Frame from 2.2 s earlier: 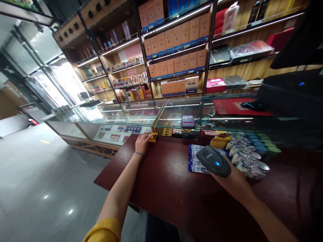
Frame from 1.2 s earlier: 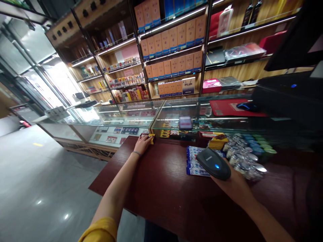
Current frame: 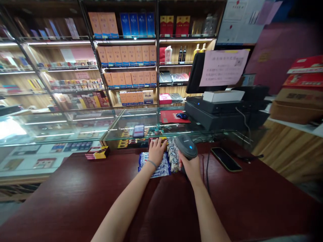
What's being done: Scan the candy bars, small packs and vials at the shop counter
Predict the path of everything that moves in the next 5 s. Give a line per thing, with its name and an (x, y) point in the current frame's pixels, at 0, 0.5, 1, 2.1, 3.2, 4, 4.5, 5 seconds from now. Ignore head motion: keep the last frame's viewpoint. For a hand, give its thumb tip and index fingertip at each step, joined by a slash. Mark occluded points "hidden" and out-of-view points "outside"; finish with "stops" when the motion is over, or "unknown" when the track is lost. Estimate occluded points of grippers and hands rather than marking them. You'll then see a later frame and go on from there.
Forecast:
black handheld barcode scanner: (187, 147) (186, 147) (170, 152) (145, 173) (150, 167) (153, 165) (154, 164) (169, 155)
yellow and maroon candy bar: (158, 141) (157, 142) (122, 150) (116, 152) (95, 152) (98, 149) stops
left hand: (163, 148)/(169, 141) (155, 149)/(158, 145) (119, 152)/(115, 150) (113, 156)/(109, 158) (93, 158)/(99, 154) (100, 154)/(105, 150) (104, 152)/(105, 147) (148, 149)/(151, 140)
right hand: (177, 151)/(179, 158) (176, 151)/(178, 157) (162, 161)/(166, 152) (148, 182)/(146, 167) (150, 175)/(152, 164) unknown

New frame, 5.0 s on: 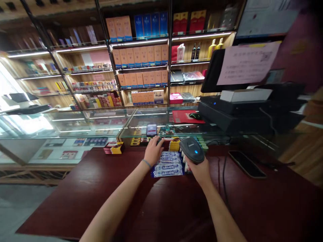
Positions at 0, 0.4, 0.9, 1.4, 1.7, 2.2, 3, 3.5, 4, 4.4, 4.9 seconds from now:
black handheld barcode scanner: (185, 154) (199, 147) (199, 148) (188, 152) (164, 165) (161, 168) (166, 163) (168, 163) stops
yellow and maroon candy bar: (171, 139) (171, 140) (170, 140) (141, 145) (136, 148) (135, 148) (120, 141) (113, 145) stops
left hand: (161, 148)/(165, 139) (174, 147)/(178, 139) (172, 146)/(176, 142) (141, 147)/(136, 147) (135, 150)/(131, 151) (134, 150)/(130, 150) (119, 146)/(118, 143) (115, 151)/(119, 148) (117, 149)/(120, 146) stops

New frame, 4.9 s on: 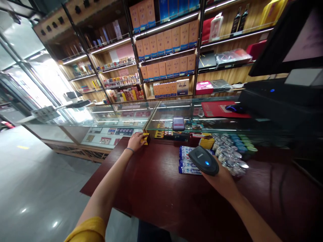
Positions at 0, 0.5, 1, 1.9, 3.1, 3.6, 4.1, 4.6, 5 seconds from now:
black handheld barcode scanner: (203, 160) (229, 151) (244, 149) hidden (192, 165) (195, 163) (197, 163) stops
yellow and maroon candy bar: (203, 136) (203, 136) (202, 137) (177, 135) (159, 141) (138, 132) (140, 136) stops
left hand: (145, 141)/(146, 137) (179, 141)/(181, 134) (208, 146)/(211, 136) (175, 138)/(171, 136) (158, 144)/(155, 143) (138, 136)/(137, 133) (139, 141)/(145, 138) (141, 139)/(146, 136) (143, 140)/(146, 137)
right hand: (201, 167)/(202, 159) (220, 157)/(222, 150) (230, 154)/(232, 153) unknown

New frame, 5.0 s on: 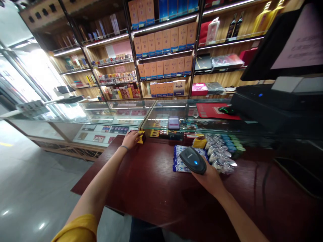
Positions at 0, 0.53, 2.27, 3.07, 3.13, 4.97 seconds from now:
black handheld barcode scanner: (193, 160) (222, 150) (218, 152) (183, 166) (184, 166) (194, 161)
yellow and maroon candy bar: (196, 136) (196, 136) (157, 138) (152, 140) (152, 140) (137, 132)
left hand: (138, 138)/(142, 135) (171, 141)/(173, 134) (155, 140)/(151, 138) (150, 142)/(147, 143) (150, 142)/(147, 143) (140, 139)/(143, 134)
right hand: (192, 168)/(192, 158) (212, 157)/(214, 153) (206, 159)/(208, 152) (185, 175)/(184, 162) (185, 175)/(184, 162) (192, 168)/(193, 158)

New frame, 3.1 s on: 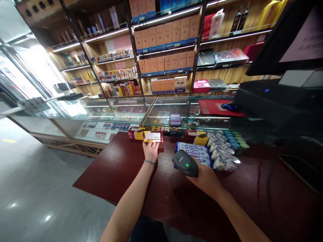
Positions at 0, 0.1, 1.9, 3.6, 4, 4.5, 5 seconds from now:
black handheld barcode scanner: (185, 163) (185, 163) (196, 158) (233, 146) (241, 145) (240, 145) (220, 147)
yellow and maroon candy bar: (153, 136) (153, 136) (138, 129) stops
yellow and maroon candy bar: (198, 134) (198, 134) (198, 134) (198, 134) (197, 134) (198, 135) (163, 135)
left hand: (151, 139)/(148, 140) (151, 139)/(148, 140) (141, 135)/(144, 130) (185, 141)/(189, 133) (205, 144)/(205, 134) (200, 141)/(207, 137) (161, 137)/(158, 136)
right hand: (187, 172)/(185, 159) (187, 171)/(186, 159) (194, 165)/(196, 155) (221, 151)/(223, 146) (228, 149)/(229, 147) (226, 149)/(227, 148) (211, 154)/(214, 147)

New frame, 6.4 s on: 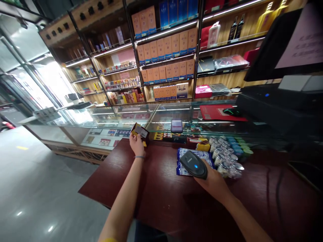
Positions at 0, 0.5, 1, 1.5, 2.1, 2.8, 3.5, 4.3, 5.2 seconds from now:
black handheld barcode scanner: (194, 165) (195, 164) (195, 164) (196, 163) (214, 158) (238, 151) (213, 159) (191, 168) (194, 164)
yellow and maroon candy bar: (199, 141) (199, 141) (199, 141) (199, 141) (199, 141) (198, 141) (180, 141) (159, 142) (144, 133)
left hand: (139, 134)/(136, 131) (140, 141)/(145, 138) (143, 141)/(146, 137) (144, 142)/(145, 136) (182, 147)/(184, 139) (207, 150)/(207, 142) (178, 144)/(177, 139) (155, 144)/(153, 144) (143, 138)/(146, 133)

